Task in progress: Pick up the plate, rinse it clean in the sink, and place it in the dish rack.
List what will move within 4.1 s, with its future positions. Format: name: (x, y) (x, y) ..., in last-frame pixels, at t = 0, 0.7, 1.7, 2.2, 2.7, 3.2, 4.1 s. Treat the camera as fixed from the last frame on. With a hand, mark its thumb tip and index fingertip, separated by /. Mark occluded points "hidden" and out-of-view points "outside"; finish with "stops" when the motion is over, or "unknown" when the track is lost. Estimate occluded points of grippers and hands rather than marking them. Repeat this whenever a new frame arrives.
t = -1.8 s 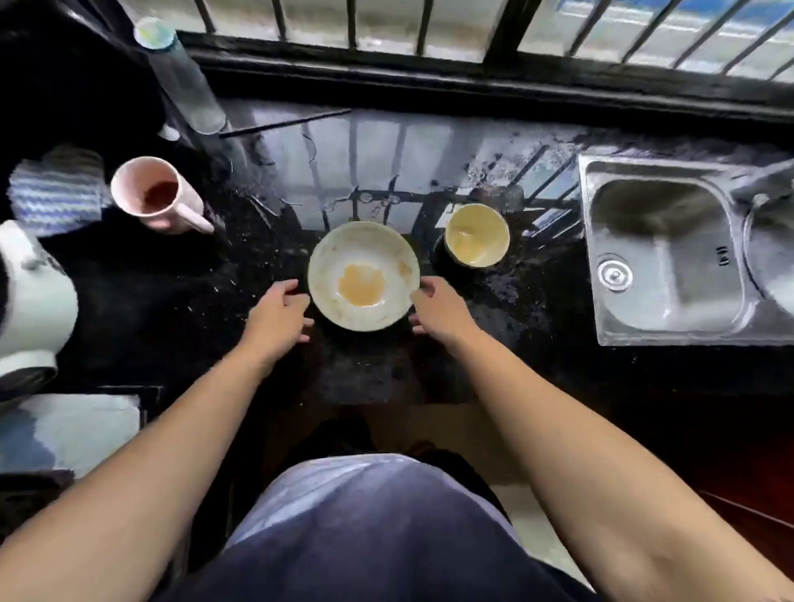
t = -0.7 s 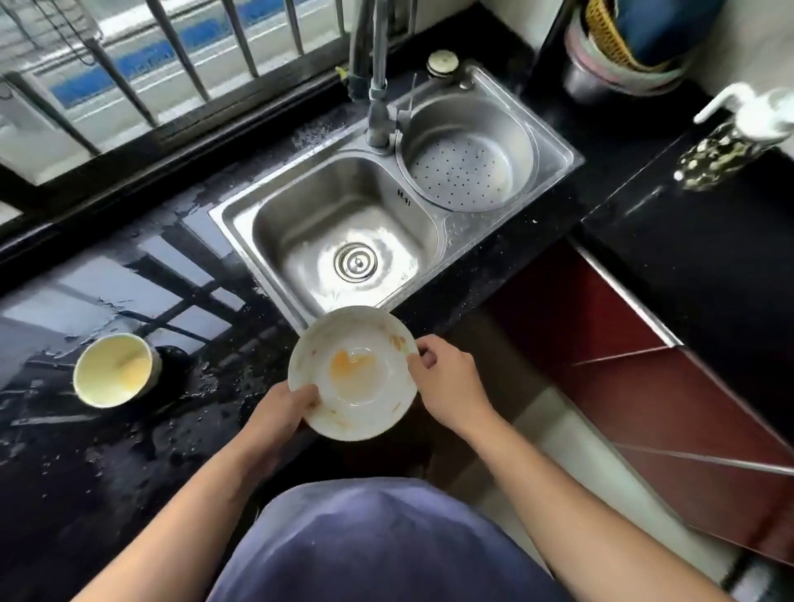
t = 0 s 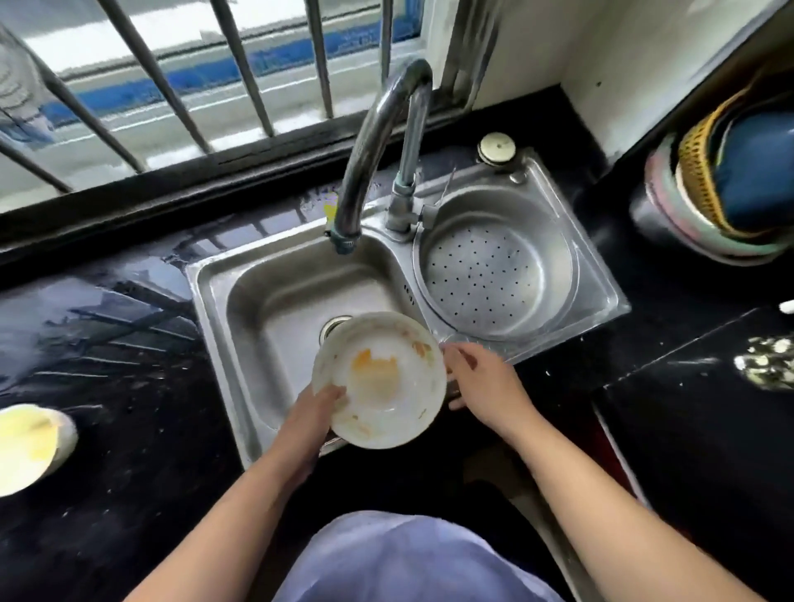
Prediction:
white deep plate with pale green rim: (380, 380) (374, 321) (358, 316) (349, 319) (352, 322) (343, 325) (317, 327)
left hand: (340, 387)/(353, 380) (344, 346)/(345, 335) (333, 344)/(331, 334) (330, 355)/(328, 344) (339, 360)/(342, 345) (336, 366)/(338, 356) (310, 362)/(316, 361)
right hand: (450, 349)/(437, 345) (446, 186)/(446, 200) (408, 260)/(397, 245) (371, 353)/(372, 348) (369, 339)/(369, 328) (339, 356)/(329, 352) (333, 361)/(335, 378)

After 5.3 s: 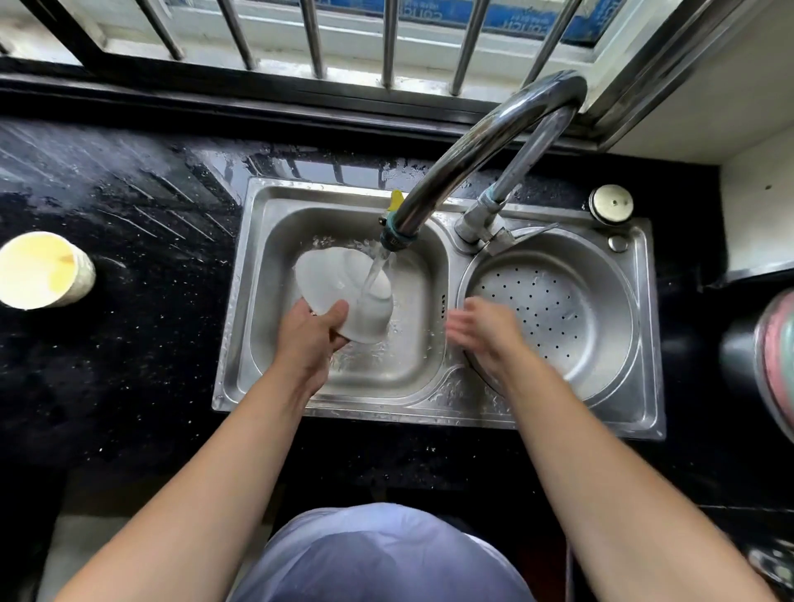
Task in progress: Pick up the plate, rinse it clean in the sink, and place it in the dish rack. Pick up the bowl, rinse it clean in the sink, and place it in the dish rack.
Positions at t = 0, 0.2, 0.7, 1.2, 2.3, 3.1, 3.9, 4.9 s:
white deep plate with pale green rim: (344, 293) (364, 293) (397, 331) (519, 302) (504, 314) (495, 317) stops
small cream-yellow bowl: (43, 271) (43, 271) (43, 271) (43, 271) (43, 271) (43, 271) (36, 275) (306, 405)
left hand: (346, 307)/(343, 292) (368, 313)/(367, 308) (367, 318)/(384, 317) (456, 366)/(452, 361) (228, 582)/(246, 568) outside outside (277, 406)/(298, 406)
right hand: (462, 302)/(452, 310) (523, 238)/(521, 238) (490, 284)/(479, 289) (529, 304)/(542, 338) (456, 338)/(461, 328) (44, 445)/(39, 454) (70, 292)/(74, 294) (332, 422)/(329, 429)

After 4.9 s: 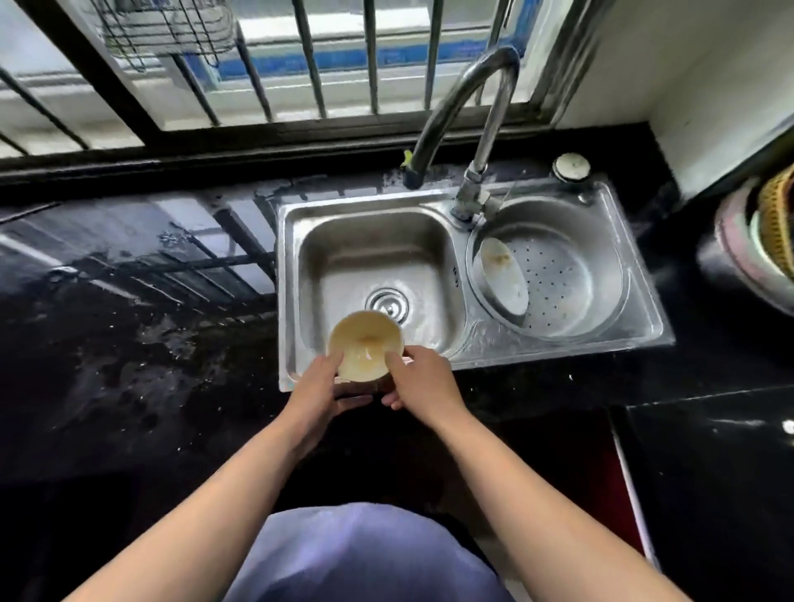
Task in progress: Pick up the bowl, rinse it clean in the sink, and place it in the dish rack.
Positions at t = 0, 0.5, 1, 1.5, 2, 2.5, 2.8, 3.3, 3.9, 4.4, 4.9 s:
small cream-yellow bowl: (365, 346) (393, 283) (395, 250) (401, 250) (399, 247) (399, 253) (401, 250) (388, 270) (385, 284) (518, 260) (530, 232)
left hand: (342, 351)/(357, 356) (376, 288)/(382, 286) (383, 257)/(384, 256) (388, 257)/(392, 254) (384, 259)/(388, 254) (387, 250)/(381, 257) (394, 259)/(385, 251) (379, 268)/(371, 269) (367, 269)/(380, 276) (481, 314)/(466, 308) (512, 374)/(497, 342)
right hand: (390, 350)/(387, 365) (518, 213)/(509, 227) (506, 194)/(503, 195) (498, 202)/(511, 211) (437, 242)/(421, 227) (431, 252)/(420, 238) (401, 266)/(386, 272) (403, 291)/(390, 293) (406, 275)/(391, 275) (536, 238)/(527, 245) (528, 214)/(534, 226)

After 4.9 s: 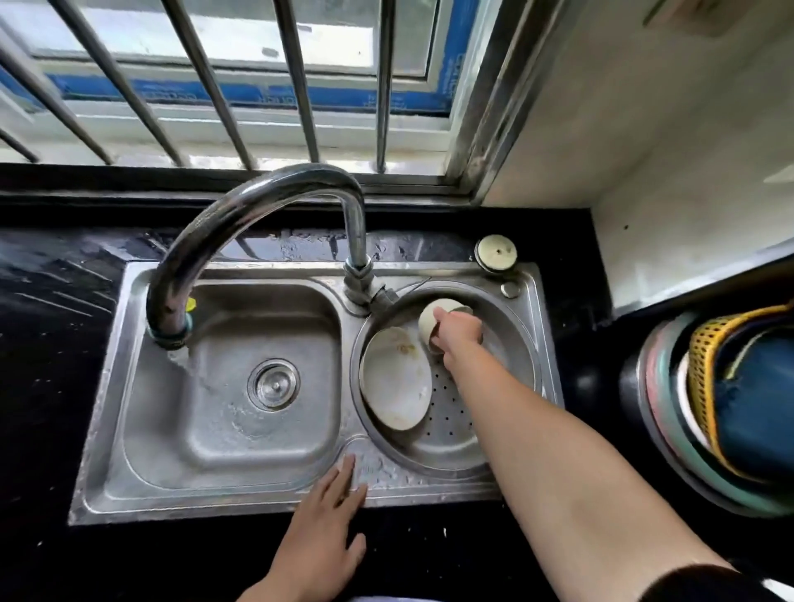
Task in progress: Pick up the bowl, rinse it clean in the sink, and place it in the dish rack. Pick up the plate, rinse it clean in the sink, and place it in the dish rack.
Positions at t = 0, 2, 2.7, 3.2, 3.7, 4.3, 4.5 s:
left hand: (366, 532)/(368, 472) outside outside outside outside outside outside
right hand: (434, 309)/(445, 319) outside outside outside outside outside outside

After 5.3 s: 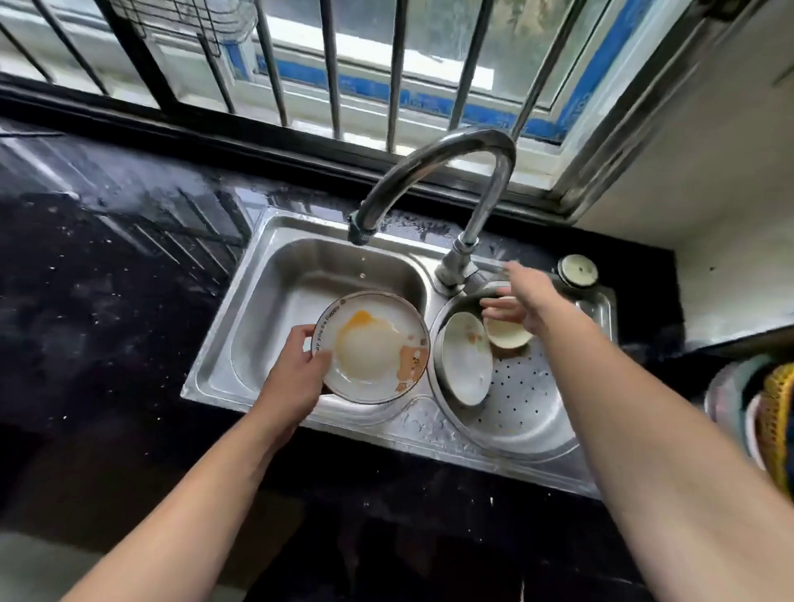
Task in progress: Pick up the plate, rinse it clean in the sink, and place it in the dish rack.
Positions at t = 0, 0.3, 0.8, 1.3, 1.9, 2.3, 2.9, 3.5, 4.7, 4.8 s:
small white plate with orange bear print: (370, 348) (358, 326) (350, 317) (342, 314) (337, 309) (337, 310) (349, 306) (331, 316) (380, 346) (393, 356)
left hand: (327, 354)/(332, 333) (319, 335)/(322, 317) (314, 332)/(312, 313) (310, 335)/(308, 309) (310, 341)/(305, 316) (318, 340)/(318, 320) (318, 331)/(329, 322) (309, 325)/(341, 330) (351, 333)/(368, 330) (364, 337)/(385, 335)
right hand: (501, 267)/(493, 275) (499, 263)/(494, 270) (473, 292)/(481, 279) (338, 328)/(339, 319) (321, 346)/(314, 347) (318, 338)/(315, 339) (336, 347)/(346, 337) (345, 309)/(335, 312) (415, 326)/(408, 322) (433, 333)/(422, 337)

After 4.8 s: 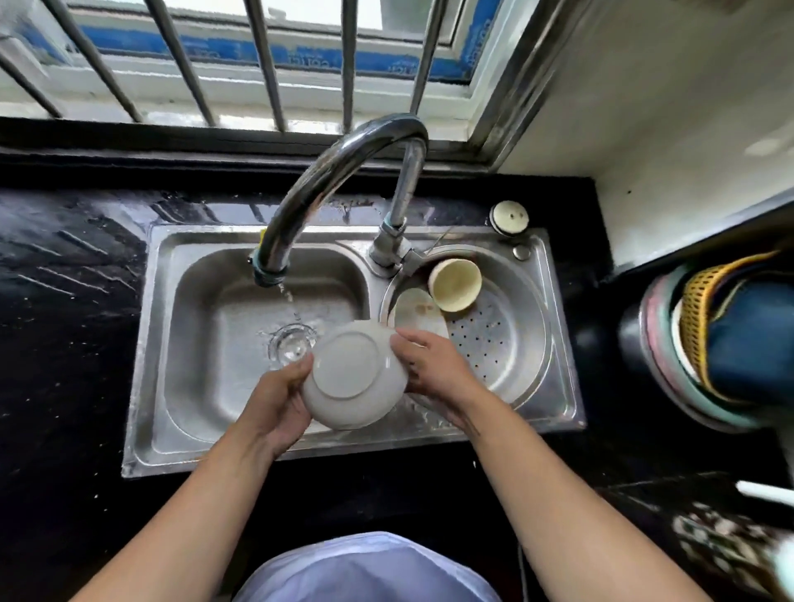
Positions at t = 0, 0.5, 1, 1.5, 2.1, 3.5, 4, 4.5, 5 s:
small white plate with orange bear print: (354, 374) (494, 365) (463, 389) (471, 386) (473, 383) (492, 394) hidden hidden hidden
left hand: (317, 357)/(340, 351) (406, 388)/(413, 376) (402, 442)/(414, 423) (402, 444)/(416, 421) (399, 446)/(413, 426) (395, 534)/(409, 551) unknown
right hand: (389, 339)/(378, 346) (503, 373)/(507, 381) (476, 404)/(471, 405) (457, 408)/(457, 405) (461, 410)/(461, 407) outside outside outside outside

